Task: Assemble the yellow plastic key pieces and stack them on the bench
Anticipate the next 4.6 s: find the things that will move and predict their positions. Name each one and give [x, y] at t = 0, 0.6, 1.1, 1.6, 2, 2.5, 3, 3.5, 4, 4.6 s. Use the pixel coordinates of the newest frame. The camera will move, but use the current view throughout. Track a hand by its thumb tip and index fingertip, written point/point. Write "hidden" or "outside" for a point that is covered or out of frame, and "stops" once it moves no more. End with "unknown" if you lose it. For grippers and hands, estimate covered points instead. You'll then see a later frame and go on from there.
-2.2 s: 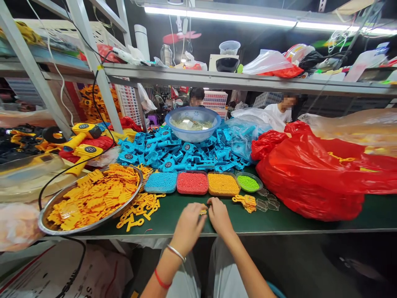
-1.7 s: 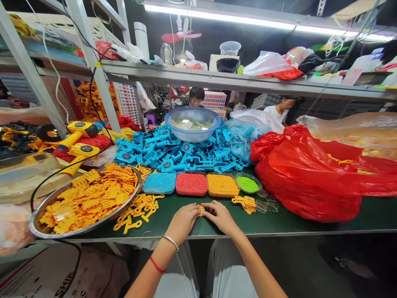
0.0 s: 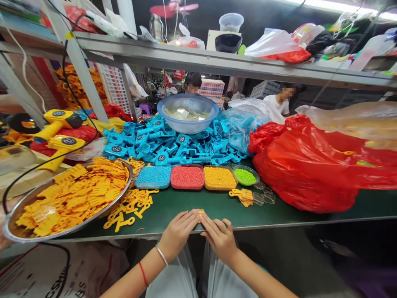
yellow plastic key piece: [200, 213] [200, 232] [197, 220] [196, 210] [211, 205] [247, 195] stops
yellow plastic key piece: hidden hidden hidden hidden hidden hidden hidden [110, 193] [175, 210] [186, 203]
yellow T-shaped ring handle: [125, 223] [125, 223] [125, 223] [125, 223] [125, 223] [125, 223] [125, 223] [125, 223] [125, 223] [136, 220]
left hand: [188, 225]/[202, 218] [197, 234]/[202, 234] [192, 223]/[198, 221] [190, 210]/[191, 195] [195, 216]/[193, 199] [193, 210]/[190, 218] [167, 201]/[169, 204] [108, 199]/[117, 190] [169, 215]/[179, 211] [131, 232]/[136, 222]
right hand: [203, 232]/[198, 219] [205, 237]/[197, 235] [200, 225]/[199, 211] [200, 211]/[200, 203] [218, 206]/[217, 201] [253, 191]/[252, 189] [194, 206]/[192, 207] [194, 206]/[193, 208] [194, 206]/[192, 208] [191, 210]/[187, 202]

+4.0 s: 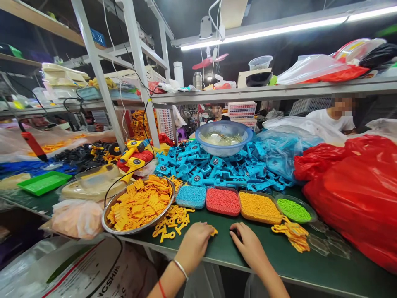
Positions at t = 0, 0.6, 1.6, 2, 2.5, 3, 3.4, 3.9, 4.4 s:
yellow plastic key piece: [213, 231] [223, 226] [225, 226] [225, 226] [225, 228] [224, 228] [225, 229] stops
yellow T-shaped ring handle: [167, 235] [178, 232] stops
left hand: [207, 234]/[217, 233] [175, 242]/[178, 234] [192, 248]/[192, 241] [221, 219]/[219, 215] [218, 228]/[227, 231] [221, 234]/[220, 231] [220, 232]/[221, 230] [223, 233]/[222, 232] [224, 230]/[223, 227]
right hand: [232, 232]/[230, 233] [229, 235]/[224, 225] [230, 234]/[226, 225] [230, 234]/[226, 225] [230, 234]/[226, 230] stops

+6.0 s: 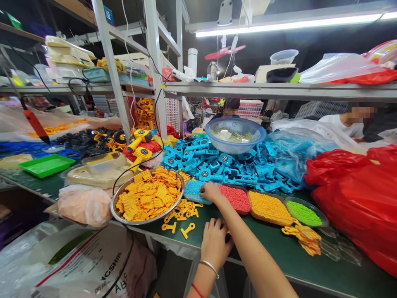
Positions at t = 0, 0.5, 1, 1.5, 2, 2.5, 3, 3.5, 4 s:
right hand: [200, 193]/[202, 190] [201, 191]/[202, 191] [235, 225]/[235, 230] [239, 222]/[235, 226] [239, 219]/[235, 227] [234, 225]/[237, 237] [232, 195]/[227, 205] [230, 194]/[233, 194] [237, 199]/[237, 200]

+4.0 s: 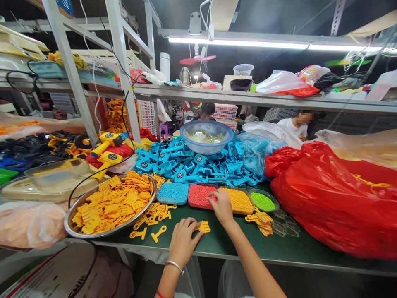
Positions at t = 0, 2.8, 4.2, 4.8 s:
yellow plastic key piece: [204, 227] [206, 227] [217, 230] [217, 230]
left hand: [202, 231]/[202, 226] [203, 231]/[205, 228] [216, 235]/[216, 230] [216, 235]/[216, 230]

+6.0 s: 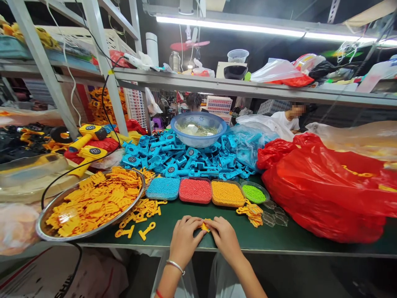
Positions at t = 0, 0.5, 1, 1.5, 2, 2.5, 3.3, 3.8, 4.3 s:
right hand: [210, 224]/[202, 223] [208, 221]/[204, 221] [217, 217]/[211, 207] [257, 195]/[254, 197] [254, 192]/[254, 194] [213, 220]/[212, 225] [211, 221]/[204, 217] [214, 221]/[212, 223] [214, 220]/[211, 223]

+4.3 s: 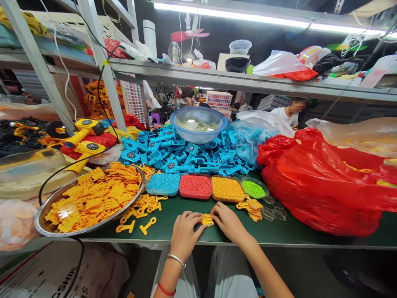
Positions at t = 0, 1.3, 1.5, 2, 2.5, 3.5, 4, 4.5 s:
clear plastic cover: hidden hidden hidden [268, 214] [268, 213] [207, 217] [206, 220] [205, 221]
left hand: [206, 224]/[205, 219] [205, 225]/[206, 221] [206, 225]/[206, 221] [205, 224]/[205, 219] [205, 224]/[205, 219] [195, 217]/[199, 210] [196, 219]/[200, 213] [196, 225]/[207, 221]
right hand: [214, 215]/[211, 218] [207, 214]/[206, 218] [208, 213]/[207, 217] [211, 185]/[208, 186] [270, 198]/[270, 192] [207, 225]/[204, 204] [207, 226]/[204, 206] [210, 235]/[204, 217]

